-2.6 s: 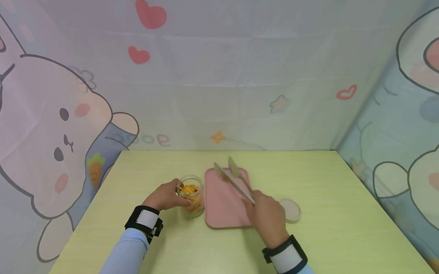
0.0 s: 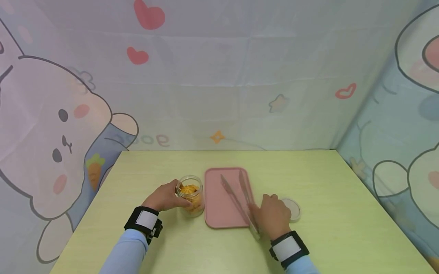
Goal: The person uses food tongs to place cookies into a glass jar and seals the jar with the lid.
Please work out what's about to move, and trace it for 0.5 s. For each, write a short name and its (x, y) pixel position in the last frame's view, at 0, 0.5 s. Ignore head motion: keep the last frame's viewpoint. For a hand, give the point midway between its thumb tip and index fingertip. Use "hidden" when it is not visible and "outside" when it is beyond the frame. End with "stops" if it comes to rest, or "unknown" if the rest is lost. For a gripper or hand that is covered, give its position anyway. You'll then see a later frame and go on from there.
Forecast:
right hand: (260, 200) (279, 192)

